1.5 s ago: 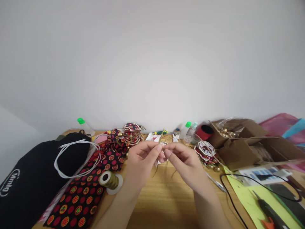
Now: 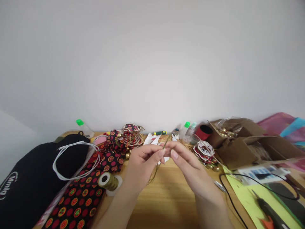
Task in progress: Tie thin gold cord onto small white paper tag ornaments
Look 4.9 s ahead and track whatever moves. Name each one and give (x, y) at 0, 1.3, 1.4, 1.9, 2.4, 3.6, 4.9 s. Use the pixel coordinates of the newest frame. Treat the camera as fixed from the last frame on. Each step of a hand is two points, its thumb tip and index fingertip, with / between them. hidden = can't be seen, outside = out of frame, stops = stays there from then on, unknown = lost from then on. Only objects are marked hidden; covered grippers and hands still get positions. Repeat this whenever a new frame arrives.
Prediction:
thin gold cord: (163, 151) (171, 154) (171, 154) (166, 153) (165, 151) (173, 155) (159, 163)
left hand: (165, 150)/(166, 160) (168, 157)/(173, 163) (168, 157)/(173, 163) (165, 155)/(168, 164) (166, 152)/(168, 159) (172, 162)/(174, 170) (161, 147)/(165, 157)
right hand: (169, 151)/(163, 147) (172, 146)/(171, 155) (173, 147)/(172, 156) (166, 152)/(166, 153) (166, 148)/(165, 152) (176, 144)/(177, 154) (155, 162)/(157, 174)

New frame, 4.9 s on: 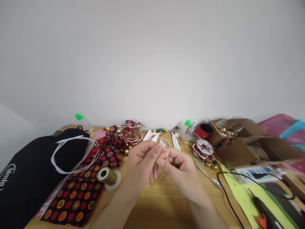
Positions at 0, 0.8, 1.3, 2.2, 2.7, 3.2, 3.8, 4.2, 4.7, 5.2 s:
thin gold cord: (160, 160) (157, 160) (157, 159) (160, 155) (170, 151) (169, 147) (166, 145) (161, 150) (158, 150) (165, 148)
left hand: (163, 144)/(166, 155) (161, 142)/(165, 154) (161, 142)/(164, 153) (158, 142)/(164, 146) (173, 154)/(175, 153) (168, 149)/(172, 149) (166, 144)/(165, 152) (162, 143)/(164, 146) (163, 143)/(161, 147) (164, 148)/(168, 153)
right hand: (156, 159)/(158, 170) (157, 162)/(158, 168) (157, 161)/(158, 166) (161, 157)/(162, 165) (170, 152)/(169, 157) (171, 149)/(164, 157) (175, 143)/(168, 146) (168, 156)/(170, 168) (161, 163)/(160, 164) (161, 152)/(158, 148)

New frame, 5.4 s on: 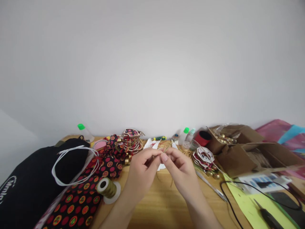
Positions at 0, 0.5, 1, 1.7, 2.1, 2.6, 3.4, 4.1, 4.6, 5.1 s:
thin gold cord: (162, 155) (165, 154) (169, 157) (170, 157) (165, 157) (168, 156) (173, 158) (159, 164) (153, 168) (152, 168)
left hand: (162, 155)/(167, 160) (163, 156)/(167, 162) (165, 161)/(169, 166) (166, 159)/(167, 168) (165, 158)/(167, 165) (166, 157)/(166, 165) (171, 169)/(174, 170) (159, 154)/(160, 168) (157, 151)/(158, 159) (154, 150)/(156, 159)
right hand: (161, 153)/(160, 159) (167, 151)/(166, 157) (170, 149)/(170, 157) (171, 150)/(171, 158) (167, 155)/(166, 158) (168, 151)/(170, 157) (174, 148)/(175, 156) (156, 165)/(161, 175) (152, 170)/(157, 177) (153, 171)/(156, 177)

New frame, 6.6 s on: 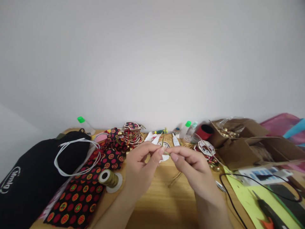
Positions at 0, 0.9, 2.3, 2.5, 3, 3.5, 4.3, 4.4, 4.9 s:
thin gold cord: (163, 151) (157, 149) (165, 149) (166, 148) (170, 150) (172, 152) (172, 153) (172, 153) (168, 148)
left hand: (162, 149)/(165, 157) (157, 142)/(160, 148) (164, 150)/(169, 156) (165, 149)/(168, 158) (169, 152)/(172, 161) (170, 156)/(175, 163) (169, 156)/(173, 166) (169, 156)/(172, 166) (166, 152)/(168, 161)
right hand: (170, 154)/(161, 154) (166, 155)/(164, 165) (163, 149)/(159, 148) (166, 147)/(165, 149) (170, 145)/(170, 152) (175, 146)/(174, 155) (175, 146)/(175, 154) (175, 146)/(174, 154) (168, 150)/(166, 148)

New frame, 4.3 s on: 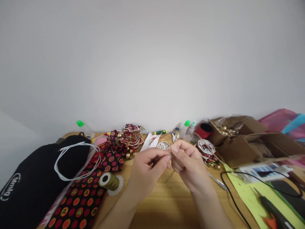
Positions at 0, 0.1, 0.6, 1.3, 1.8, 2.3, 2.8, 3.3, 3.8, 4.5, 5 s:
thin gold cord: (171, 153) (170, 153) (166, 148) (168, 149) (169, 150) (172, 150) (169, 153) (160, 152) (154, 158) (154, 160) (153, 161)
left hand: (168, 156)/(172, 166) (168, 156)/(171, 166) (165, 152)/(167, 161) (166, 146)/(168, 155) (162, 143)/(163, 160) (173, 160)/(175, 175) (160, 152)/(165, 159) (165, 151)/(169, 161) (157, 144)/(164, 149) (155, 145)/(164, 149) (151, 145)/(160, 148)
right hand: (173, 146)/(173, 154) (173, 145)/(173, 154) (166, 150)/(164, 149) (169, 143)/(170, 148) (170, 143)/(171, 149) (173, 140)/(173, 146) (169, 144)/(170, 152) (159, 155)/(161, 163) (153, 159)/(157, 168) (154, 161)/(157, 171) (155, 162)/(158, 170)

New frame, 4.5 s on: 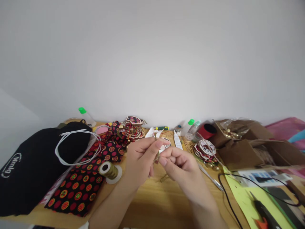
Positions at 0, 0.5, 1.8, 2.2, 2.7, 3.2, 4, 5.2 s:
thin gold cord: (158, 155) (158, 156) (157, 157) (158, 157) (170, 148) (168, 145) (163, 143) (167, 146)
left hand: (162, 140)/(169, 145) (157, 140)/(166, 143) (154, 139)/(163, 146) (158, 140)/(167, 147) (177, 153)/(180, 150) (169, 147)/(175, 146) (163, 140)/(166, 147) (168, 144)/(166, 156)
right hand: (159, 157)/(161, 166) (161, 157)/(162, 165) (159, 159)/(162, 169) (160, 159)/(163, 167) (172, 151)/(172, 157) (171, 153)/(162, 152) (172, 148)/(168, 148) (172, 149)/(167, 154)

